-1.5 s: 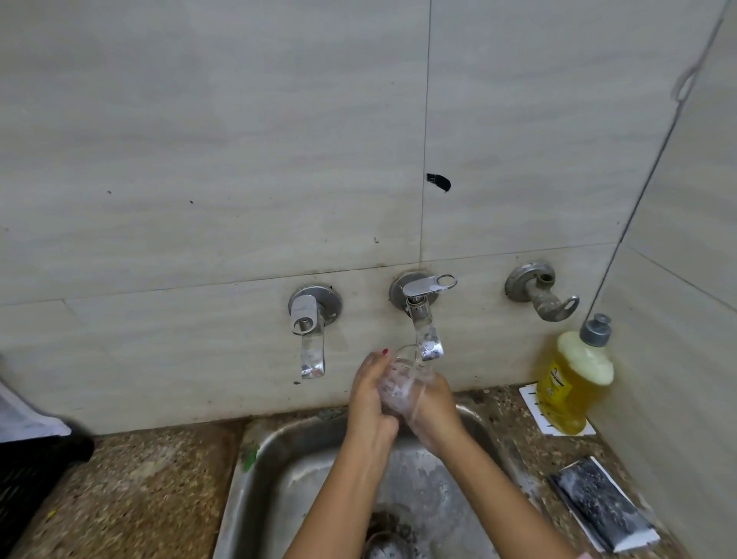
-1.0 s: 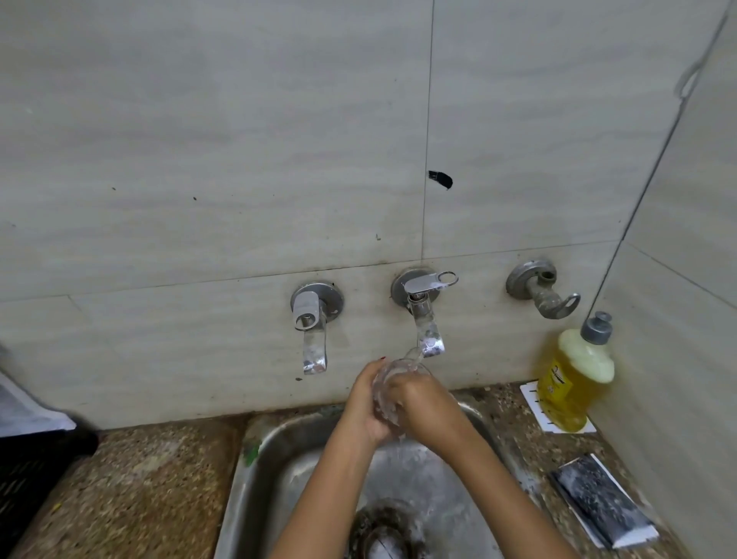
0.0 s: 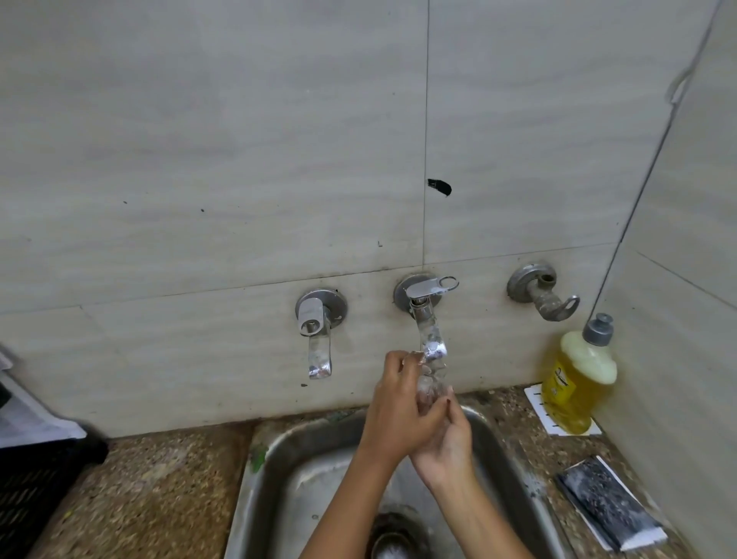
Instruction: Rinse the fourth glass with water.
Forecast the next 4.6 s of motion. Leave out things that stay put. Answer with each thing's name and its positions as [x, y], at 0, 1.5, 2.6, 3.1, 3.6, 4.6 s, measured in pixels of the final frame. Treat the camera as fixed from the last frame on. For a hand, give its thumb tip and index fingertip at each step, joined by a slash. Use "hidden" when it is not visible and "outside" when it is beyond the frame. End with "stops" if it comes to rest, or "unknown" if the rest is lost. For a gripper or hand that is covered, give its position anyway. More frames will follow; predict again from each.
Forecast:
clear glass mug: [430, 388] [398, 415] [397, 409] [394, 416] [406, 407] [420, 383]
left hand: [445, 394]/[427, 356] [398, 384]/[408, 386] [393, 385]/[403, 387] [397, 392]/[402, 391] [399, 411]/[387, 365] [443, 392]/[428, 366]
right hand: [442, 386]/[424, 387] [404, 456]/[381, 410] [391, 408]/[382, 406] [399, 406]/[396, 418] [425, 397]/[404, 396] [432, 398]/[407, 380]

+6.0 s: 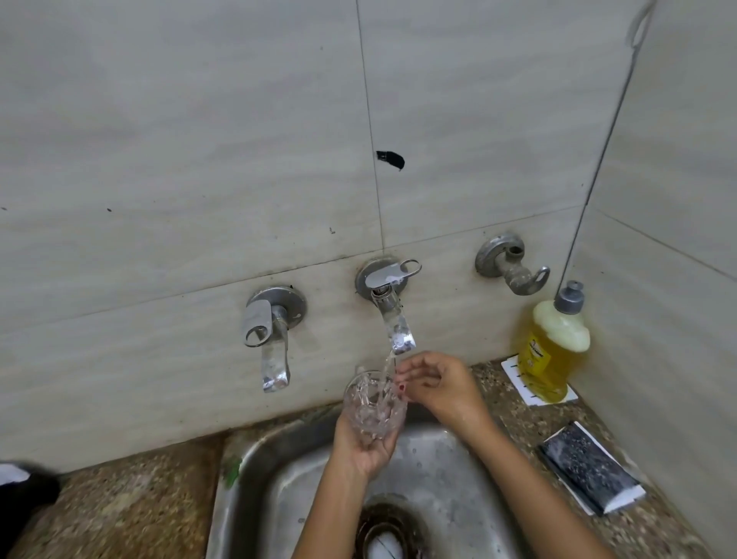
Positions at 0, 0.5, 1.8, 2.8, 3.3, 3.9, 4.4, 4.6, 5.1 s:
clear glass mug: [375, 403] [376, 404] [373, 399] [380, 417] [404, 388] [364, 398] [352, 441] [329, 478] outside
chrome tap lever handle: [391, 274] [391, 274] [391, 274] [391, 274] [391, 274] [391, 274] [386, 282] [385, 283] [382, 287]
left hand: [365, 384]/[394, 388] [367, 375]/[351, 373] [361, 398]/[385, 385] [361, 403]/[375, 400] [402, 387]/[379, 349] [347, 392]/[372, 383] [339, 404]/[336, 391] [332, 453]/[325, 430] outside/[230, 551]
right hand: [404, 388]/[396, 377] [393, 380]/[372, 394] [382, 417]/[380, 403] [387, 391]/[379, 407] [400, 410]/[389, 400] [394, 414]/[384, 406] [381, 284]/[374, 263] [387, 282]/[389, 280] [387, 280]/[402, 274]

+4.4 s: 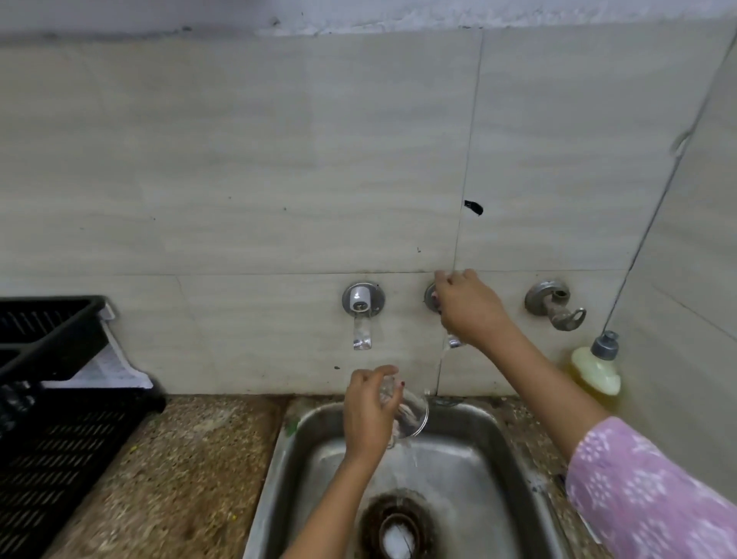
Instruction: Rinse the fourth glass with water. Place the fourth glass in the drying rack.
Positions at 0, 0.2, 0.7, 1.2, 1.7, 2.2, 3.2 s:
clear glass mug: [403, 410] [382, 431] [328, 501] [209, 509] outside outside outside
left hand: [399, 379]/[397, 370] [388, 413]/[385, 395] [320, 465]/[315, 447] [195, 469]/[184, 445] outside outside outside
right hand: [450, 295]/[446, 280] [452, 296]/[453, 297] [455, 293]/[466, 293] [389, 458]/[402, 447] [110, 509]/[129, 516] [25, 543]/outside outside

